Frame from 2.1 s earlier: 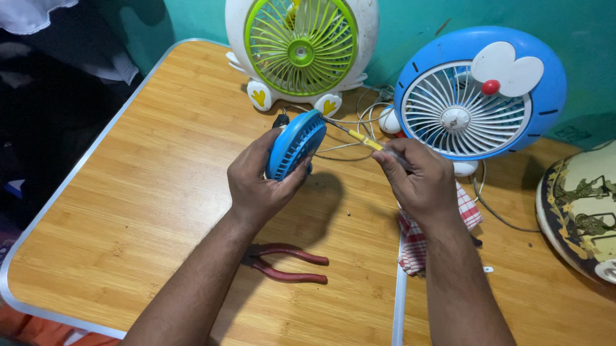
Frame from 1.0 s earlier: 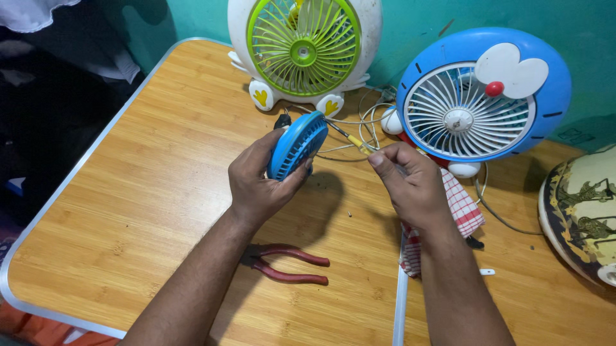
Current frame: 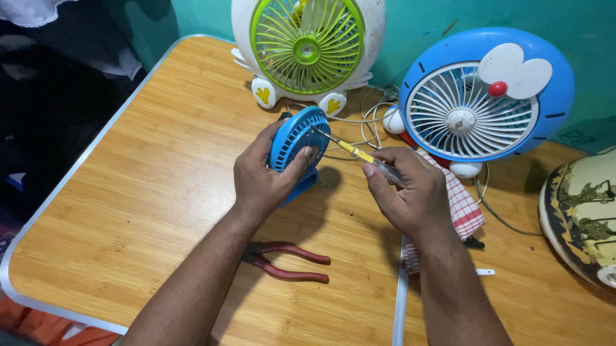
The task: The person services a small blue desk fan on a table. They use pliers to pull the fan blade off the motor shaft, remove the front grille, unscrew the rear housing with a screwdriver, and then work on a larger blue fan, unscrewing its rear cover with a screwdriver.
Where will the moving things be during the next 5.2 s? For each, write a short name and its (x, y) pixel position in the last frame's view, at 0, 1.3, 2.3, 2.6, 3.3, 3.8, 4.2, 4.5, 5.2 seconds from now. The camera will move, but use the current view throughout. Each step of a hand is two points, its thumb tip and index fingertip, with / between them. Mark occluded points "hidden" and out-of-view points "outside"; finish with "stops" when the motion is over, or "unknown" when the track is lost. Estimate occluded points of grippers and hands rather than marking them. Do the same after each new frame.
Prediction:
small blue desk fan: (300, 151) (283, 144) (329, 178) (334, 187) (339, 193) (342, 194) (339, 200) stops
yellow-handled screwdriver: (358, 154) (341, 198) (365, 156) (365, 157) (365, 160) (365, 163) (359, 162) (357, 163) (366, 156)
left hand: (308, 150)/(287, 121) (283, 136)/(269, 119) (339, 184)/(324, 151) (346, 195)/(332, 155) (350, 202)/(342, 159) (350, 208)/(346, 164) (351, 205)/(345, 164) stops
right hand: (367, 168)/(374, 158) (357, 213)/(359, 205) (361, 173)/(365, 162) (360, 177)/(366, 167) (364, 180)/(369, 170) (363, 184)/(370, 175) (356, 178)/(363, 172) (355, 177)/(361, 171) (364, 175)/(369, 166)

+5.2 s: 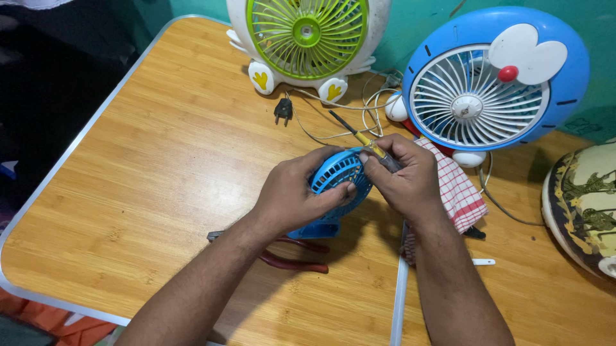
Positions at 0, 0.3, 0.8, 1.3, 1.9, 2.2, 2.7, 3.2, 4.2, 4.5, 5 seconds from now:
small blue desk fan: (337, 188) (338, 188) (336, 192) (333, 183) (312, 154) (312, 154) (311, 152) (307, 143) stops
left hand: (351, 189)/(344, 150) (350, 188)/(344, 150) (347, 190)/(341, 153) (342, 174)/(336, 139) (317, 148)/(302, 104) (319, 148)/(304, 107) (317, 148)/(303, 106) stops
right hand: (364, 161)/(368, 152) (361, 160)/(367, 151) (358, 160)/(361, 155) (374, 150)/(373, 137) (368, 160)/(370, 147) (364, 160)/(368, 146) (365, 157)/(369, 142) (367, 158)/(369, 138) (360, 164)/(377, 145) (367, 155)/(375, 145) (364, 158)/(378, 146)

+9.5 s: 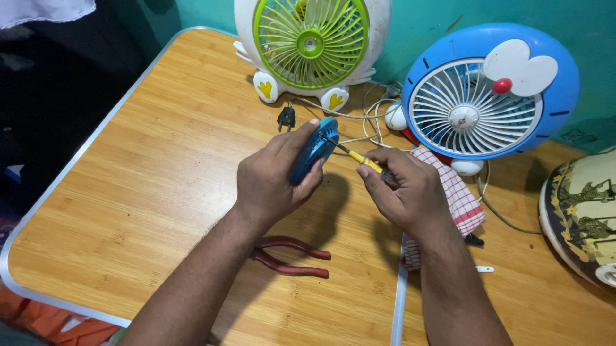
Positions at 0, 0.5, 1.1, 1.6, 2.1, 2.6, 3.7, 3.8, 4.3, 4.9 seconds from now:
yellow-handled screwdriver: (361, 159) (360, 158) (359, 159) (353, 163) (355, 159) (356, 160) (345, 163) (345, 164) (344, 164) (363, 149)
left hand: (319, 163)/(313, 120) (321, 163)/(314, 119) (321, 163)/(311, 119) (321, 165)/(312, 121) (320, 164)/(312, 121) (322, 164)/(312, 121) (319, 169)/(315, 127) (318, 169)/(314, 127) (318, 167)/(313, 126) (303, 143)/(291, 111)
right hand: (361, 171)/(370, 160) (361, 169)/(370, 159) (359, 171)/(366, 156) (355, 168)/(349, 170) (357, 168)/(358, 160) (351, 169)/(361, 158) (350, 174)/(347, 165) (349, 169)/(342, 169) (350, 167)/(338, 173) (365, 157)/(360, 159)

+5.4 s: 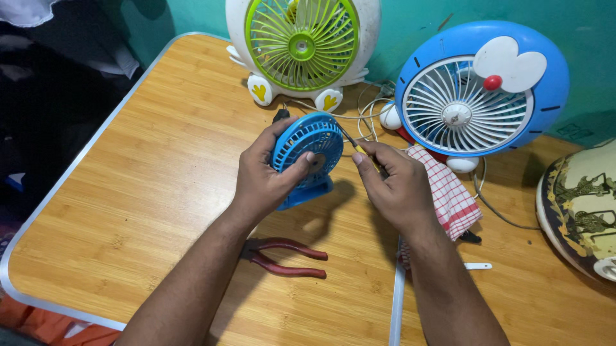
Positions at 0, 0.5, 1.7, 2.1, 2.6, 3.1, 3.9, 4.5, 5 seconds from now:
yellow-handled screwdriver: (360, 150) (360, 151) (358, 153) (355, 153) (352, 156) (341, 158) (339, 159) (344, 162) (326, 180)
left hand: (311, 156)/(297, 121) (314, 159)/(299, 122) (312, 171)/(307, 126) (312, 173)/(308, 126) (314, 164)/(299, 118) (315, 166)/(306, 122) (314, 173)/(308, 127) (318, 168)/(306, 124) (313, 156)/(286, 119)
right hand: (356, 156)/(360, 144) (355, 159)/(360, 146) (355, 164)/(356, 146) (359, 162)/(350, 158) (354, 169)/(352, 146) (344, 173)/(339, 147) (343, 176)/(340, 151) (341, 174)/(341, 149) (312, 199)/(324, 149)

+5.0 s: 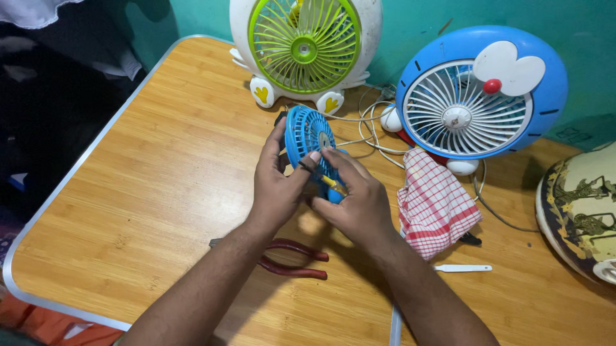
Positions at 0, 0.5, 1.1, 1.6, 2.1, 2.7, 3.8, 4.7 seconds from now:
small blue desk fan: (312, 147) (328, 148) (246, 109) (213, 91) (220, 86) (212, 88) stops
yellow-handled screwdriver: (327, 181) (372, 150) (348, 149) (275, 144) (257, 129) (341, 170) (501, 216) (485, 223)
red and white checked cloth: (437, 204) (437, 204) (437, 204) (437, 204) (437, 204) (437, 204) (443, 261) (450, 276)
left hand: (314, 157)/(288, 120) (310, 153)/(281, 113) (244, 110)/(230, 91) (214, 86)/(189, 50) (220, 83)/(188, 44) (208, 82)/(147, 38) (404, 241)/(425, 202) (431, 222)/(423, 225)
right hand: (313, 199)/(325, 150) (347, 166)/(347, 141) (330, 161)/(331, 143) (256, 151)/(260, 130) (241, 141)/(253, 106) (327, 178)/(333, 152) (477, 221)/(475, 209) (466, 229)/(484, 214)

